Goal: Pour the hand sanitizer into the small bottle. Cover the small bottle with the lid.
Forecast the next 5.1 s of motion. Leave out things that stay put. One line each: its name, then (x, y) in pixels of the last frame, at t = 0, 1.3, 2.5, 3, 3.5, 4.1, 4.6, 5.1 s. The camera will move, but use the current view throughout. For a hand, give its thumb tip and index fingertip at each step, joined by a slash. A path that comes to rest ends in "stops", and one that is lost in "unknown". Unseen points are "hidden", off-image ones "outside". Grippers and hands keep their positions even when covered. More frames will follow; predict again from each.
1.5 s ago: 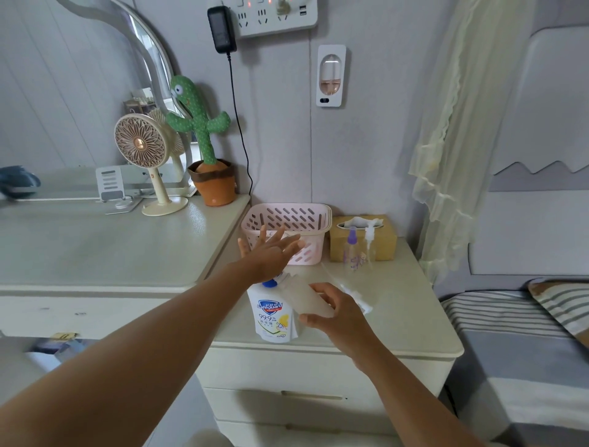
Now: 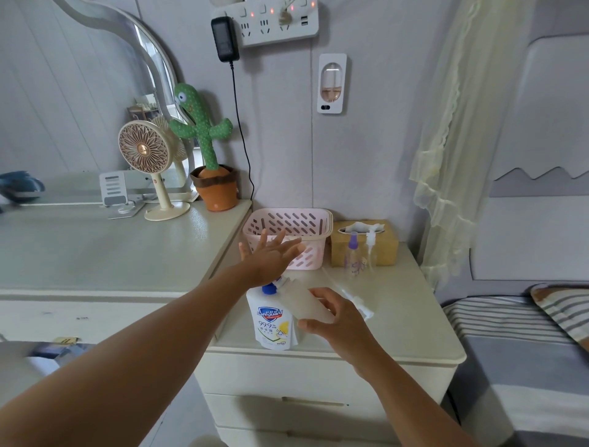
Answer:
white hand sanitizer bottle with blue pump: (272, 318) (261, 277) stops
frosted white plastic bottle: (306, 303) (317, 284) (318, 298) stops
white pump lid with tube: (360, 308) hidden (354, 300) (357, 304) (357, 305) (370, 273) (380, 272) (371, 242)
left hand: (300, 246)/(300, 237) (282, 210)/(279, 200) (326, 290)/(309, 280) (326, 288)/(313, 271) (326, 288)/(312, 269) (327, 289)/(311, 269) (323, 287)/(305, 269) (326, 292)/(308, 272)
right hand: (298, 316)/(306, 291) (309, 294)/(318, 271) (352, 305)/(357, 283) (369, 305)/(359, 298) (356, 308)/(348, 303) (366, 276)/(365, 266) (378, 271)/(375, 270) (361, 241)/(366, 221)

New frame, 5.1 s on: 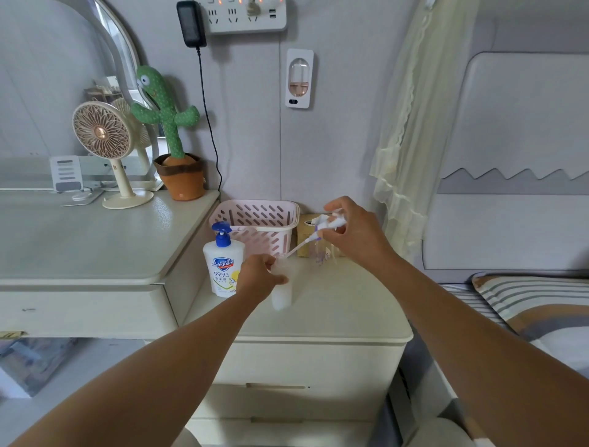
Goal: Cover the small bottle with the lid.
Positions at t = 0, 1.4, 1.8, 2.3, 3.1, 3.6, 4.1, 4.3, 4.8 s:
frosted white plastic bottle: (282, 284) (291, 291) (292, 291) (293, 292) (295, 292) (294, 292) (297, 294) stops
white pump lid with tube: (328, 228) (293, 252) (295, 252) (294, 252) (295, 254) (295, 253) (298, 255) stops
left hand: (289, 278)/(273, 260) (299, 282)/(289, 268) (300, 283)/(290, 270) (302, 284)/(293, 271) (302, 285)/(294, 272) (301, 285)/(293, 271) (305, 287)/(297, 274) stops
right hand: (320, 229)/(325, 210) (285, 263)/(290, 252) (292, 264)/(294, 252) (290, 267)/(295, 262) (286, 270)/(296, 253) (287, 267)/(295, 257) (286, 269)/(301, 256) (289, 271)/(301, 260) (290, 271)/(298, 254)

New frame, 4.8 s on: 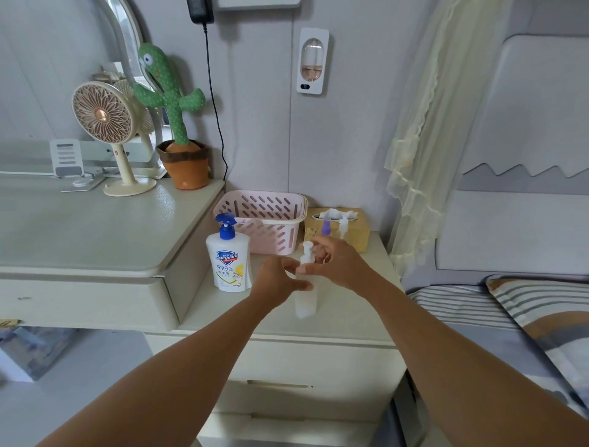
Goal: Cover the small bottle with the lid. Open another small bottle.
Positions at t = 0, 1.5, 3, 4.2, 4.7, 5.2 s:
frosted white plastic bottle: (306, 293) (300, 265) (300, 243) stops
white pump lid with tube: (307, 253) (300, 233) (301, 219) stops
small clear bottle with purple print: hidden (326, 246) (305, 281) (288, 289) (282, 291) (283, 285)
purple spray cap: (326, 228) (326, 228) (317, 243) (309, 249) (309, 257) (316, 259)
left hand: (314, 286)/(303, 271) (303, 257)/(294, 243) (311, 272)/(306, 262) (302, 288)/(292, 276) (303, 290)/(289, 272) (295, 297)/(284, 276)
right hand: (297, 268)/(306, 251) (334, 262)/(340, 253) (310, 249)/(321, 255) (296, 253)/(311, 266) (288, 246)/(304, 250) (306, 263)/(309, 257)

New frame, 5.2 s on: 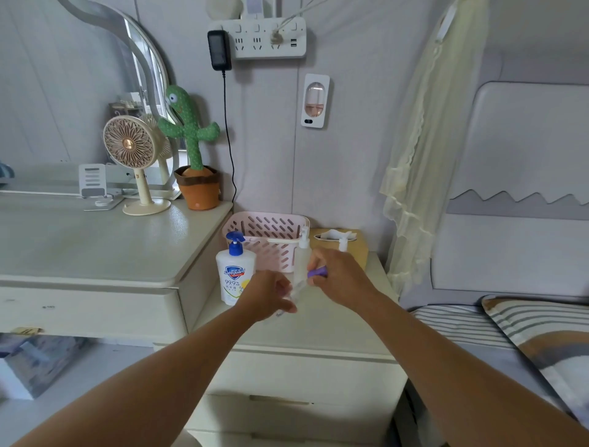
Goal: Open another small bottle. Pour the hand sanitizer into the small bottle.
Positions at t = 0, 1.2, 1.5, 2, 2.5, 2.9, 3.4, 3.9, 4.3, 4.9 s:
white hand sanitizer bottle with blue pump: (236, 273) (236, 273) (236, 273) (236, 273) (236, 273) (243, 274) (262, 281) (283, 293) (284, 291) (288, 294)
small clear bottle with purple print: (287, 299) (294, 293) (295, 293) (295, 293) (295, 293) (295, 293) (301, 279) (320, 279) (319, 276) (318, 271)
purple spray cap: (318, 273) (328, 307) (325, 307) (323, 308) stops
left hand: (298, 309)/(289, 290) (300, 294)/(291, 284) (303, 296)/(294, 283) (296, 297)/(281, 277) (244, 269)/(232, 256) (245, 271)/(235, 250) (263, 276)/(256, 253) (286, 285)/(275, 255) (286, 251)/(285, 240) (295, 250)/(296, 250)
right hand: (309, 278)/(312, 272) (322, 310)/(330, 308) (316, 310)/(326, 307) (315, 312)/(328, 307) (307, 299)/(318, 286) (289, 297)/(300, 276) (291, 288)/(298, 276) (307, 280)/(314, 266) (302, 279)/(310, 263) (304, 275)/(311, 258)

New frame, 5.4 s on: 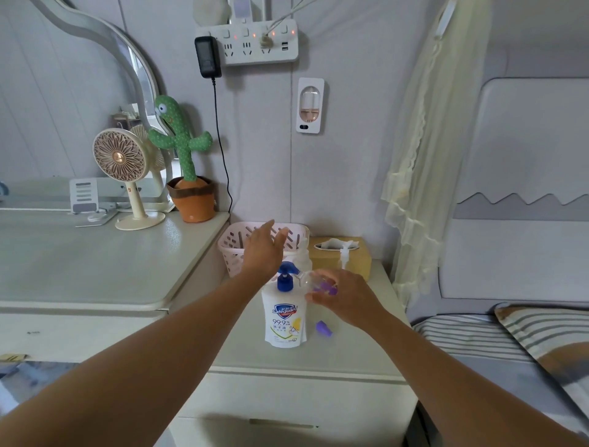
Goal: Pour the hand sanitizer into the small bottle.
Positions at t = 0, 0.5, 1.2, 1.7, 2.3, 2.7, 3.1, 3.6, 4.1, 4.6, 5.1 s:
white hand sanitizer bottle with blue pump: (284, 312) (284, 313) (275, 319) (275, 319) (276, 323) (274, 319) (273, 321) (272, 324) stops
small clear bottle with purple print: (320, 285) (319, 284) (313, 294) (312, 300) (315, 303) (313, 300) (311, 302) (310, 306) (308, 308) stops
left hand: (284, 227)/(272, 219) (288, 247)/(288, 228) (274, 262)/(291, 243) (282, 257)/(291, 250) (282, 264)/(291, 257) (280, 259)/(292, 252) (278, 258)/(289, 247) (287, 253)/(289, 246) (286, 254)/(288, 245) (286, 254)/(285, 249) (291, 253)/(284, 240)
right hand: (303, 291)/(309, 271) (304, 289)/(308, 269) (297, 298)/(300, 277) (303, 307)/(311, 287) (303, 311)/(311, 290) (303, 304)/(309, 285) (300, 305)/(310, 284) (299, 307)/(310, 292) (297, 306)/(309, 292) stops

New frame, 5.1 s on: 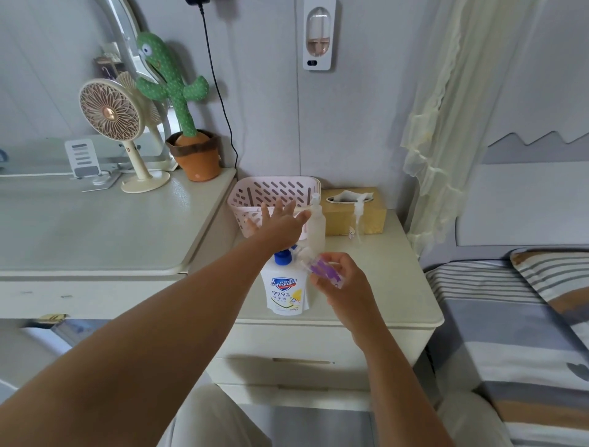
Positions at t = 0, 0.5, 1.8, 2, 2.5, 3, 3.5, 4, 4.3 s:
left hand: (304, 213)/(296, 199) (301, 215)/(300, 200) (298, 215)/(296, 203) (295, 210)/(296, 198) (294, 210)/(296, 197) (296, 211)/(298, 203) (292, 213)/(295, 203) (292, 212)/(296, 208) (295, 217)/(297, 206)

